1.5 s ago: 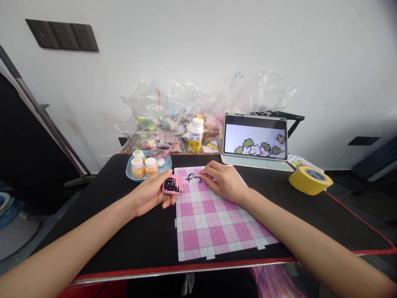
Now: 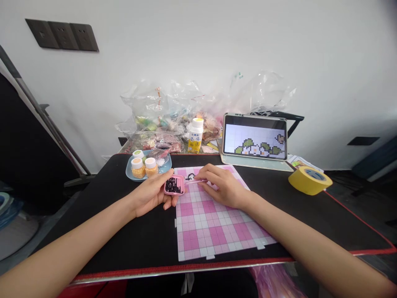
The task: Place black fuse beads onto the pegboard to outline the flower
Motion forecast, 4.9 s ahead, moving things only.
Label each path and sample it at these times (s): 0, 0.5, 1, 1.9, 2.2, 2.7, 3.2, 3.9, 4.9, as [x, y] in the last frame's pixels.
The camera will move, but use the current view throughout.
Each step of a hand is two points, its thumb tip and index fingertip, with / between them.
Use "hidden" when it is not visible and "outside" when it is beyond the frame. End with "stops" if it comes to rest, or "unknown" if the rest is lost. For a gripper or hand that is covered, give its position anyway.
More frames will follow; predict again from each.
pink tweezers: [194, 180] [194, 183] [194, 183] [202, 174] stops
right hand: [202, 182]/[196, 181] [200, 185]/[194, 183] [199, 186]/[194, 184] [205, 176]/[205, 176] stops

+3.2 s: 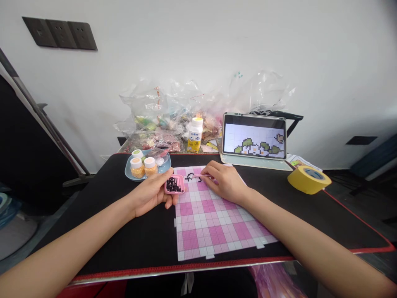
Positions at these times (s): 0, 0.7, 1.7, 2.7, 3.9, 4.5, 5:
pink tray of black beads: [175, 185] [174, 185] [174, 185] [172, 183] [165, 181] stops
pink tweezers: [201, 175] [200, 175] [199, 175] [202, 169] [200, 166] [195, 172] [198, 171]
left hand: [175, 168]/[184, 185] [176, 168]/[182, 187] [174, 169]/[183, 189] [169, 165]/[179, 186] [164, 169]/[174, 184] stops
right hand: [203, 176]/[203, 176] [202, 176]/[202, 176] [202, 176]/[202, 176] [204, 172]/[202, 171] [208, 171]/[200, 167] [203, 176]/[194, 173] [205, 173]/[198, 171]

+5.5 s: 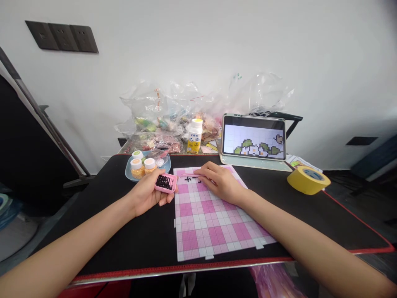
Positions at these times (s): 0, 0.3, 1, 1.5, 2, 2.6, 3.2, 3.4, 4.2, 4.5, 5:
pink tweezers: [194, 175] [193, 176] [196, 173] [195, 174] [193, 175] [199, 170] [197, 172] [194, 175] [200, 162] [199, 167] [201, 166]
right hand: [202, 177]/[194, 174] [201, 179]/[192, 175] [204, 176]/[197, 173] [204, 177]/[197, 174] [203, 178]/[193, 176] [205, 173]/[200, 172] [204, 176]/[198, 174] [203, 177]/[195, 175] [210, 167]/[204, 166] stops

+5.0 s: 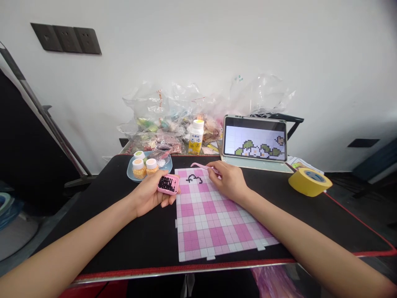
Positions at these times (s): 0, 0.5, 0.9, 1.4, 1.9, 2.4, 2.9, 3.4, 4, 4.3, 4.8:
left hand: [168, 172]/[178, 182] [169, 172]/[179, 176] [171, 173]/[177, 173] [173, 172]/[178, 172] [173, 173]/[178, 174] [173, 175]/[180, 175] [173, 174]/[181, 175] [172, 174]/[180, 176] [178, 174]/[190, 180] stops

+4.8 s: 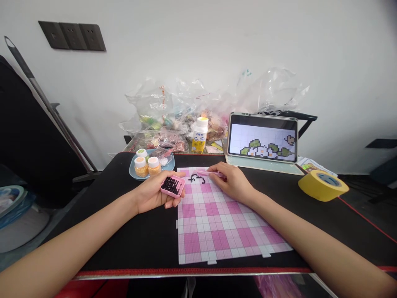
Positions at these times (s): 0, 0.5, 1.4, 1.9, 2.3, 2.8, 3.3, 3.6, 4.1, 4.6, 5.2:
pink tray of black beads: [173, 186] [171, 186] [171, 186] [171, 186] [170, 187] [171, 186] [171, 188] [172, 186] [174, 186] [174, 188] [178, 193]
pink tweezers: [208, 173] [210, 172] [211, 172] [211, 172] [210, 171] [207, 174] [207, 174] [206, 169] [207, 167] [206, 172] [196, 183]
left hand: [180, 173]/[192, 178] [177, 174]/[188, 177] [175, 175]/[184, 176] [174, 175]/[184, 178] [174, 175]/[184, 180] [175, 175]/[185, 178] [176, 176]/[186, 178] [175, 173]/[186, 177] [175, 173]/[185, 183] [177, 176]/[187, 184] [182, 181]/[192, 191]
right hand: [212, 174]/[208, 173] [214, 173]/[211, 173] [216, 174]/[213, 174] [216, 174]/[213, 174] [214, 174]/[212, 173] [211, 177]/[209, 176] [212, 176]/[209, 174] [214, 173]/[207, 171] [215, 173]/[208, 169] [209, 176]/[206, 174] [199, 186]/[198, 184]

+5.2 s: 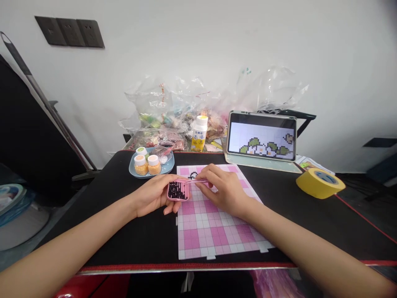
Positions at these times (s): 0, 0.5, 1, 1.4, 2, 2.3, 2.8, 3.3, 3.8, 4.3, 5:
pink tweezers: [195, 180] [194, 182] [196, 180] [196, 180] [209, 170] [205, 174] [202, 174] [202, 172] [203, 176] [203, 176] [199, 177]
left hand: [182, 178]/[192, 188] [181, 179]/[190, 192] [181, 178]/[190, 193] [181, 178]/[190, 191] [179, 173]/[188, 182] [187, 193]/[188, 182] [189, 195]/[186, 183] [189, 198]/[184, 185] [187, 204]/[186, 192] [185, 205]/[186, 191] [185, 203]/[190, 184]
right hand: [199, 183]/[197, 182] [198, 184]/[197, 182] [199, 183]/[197, 181] [199, 182]/[198, 182] [209, 172]/[210, 173] [207, 174]/[207, 175] [205, 175]/[204, 175] [204, 173]/[204, 174] [205, 177]/[205, 178] [205, 176]/[205, 178] [201, 178]/[202, 178]

